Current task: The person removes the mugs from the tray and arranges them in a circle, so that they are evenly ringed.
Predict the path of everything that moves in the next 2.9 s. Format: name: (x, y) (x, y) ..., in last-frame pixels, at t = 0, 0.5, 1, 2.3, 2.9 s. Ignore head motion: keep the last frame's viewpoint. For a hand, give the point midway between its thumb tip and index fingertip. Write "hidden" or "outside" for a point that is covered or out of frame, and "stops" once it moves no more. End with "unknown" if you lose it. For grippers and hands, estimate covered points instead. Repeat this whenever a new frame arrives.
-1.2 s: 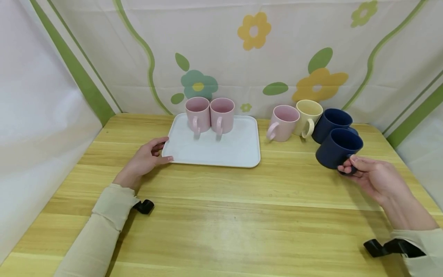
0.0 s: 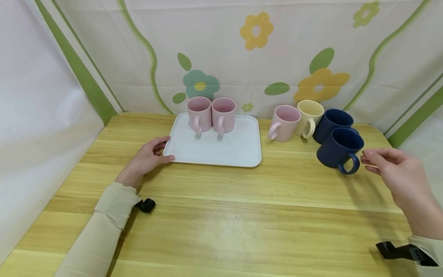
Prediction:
right hand: (364, 152) (342, 140) (307, 134) (240, 128) unknown

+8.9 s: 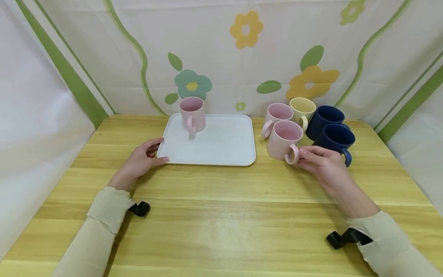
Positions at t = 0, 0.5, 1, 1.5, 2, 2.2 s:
right hand: (300, 151) (299, 144) (262, 134) (233, 130) (212, 130) unknown

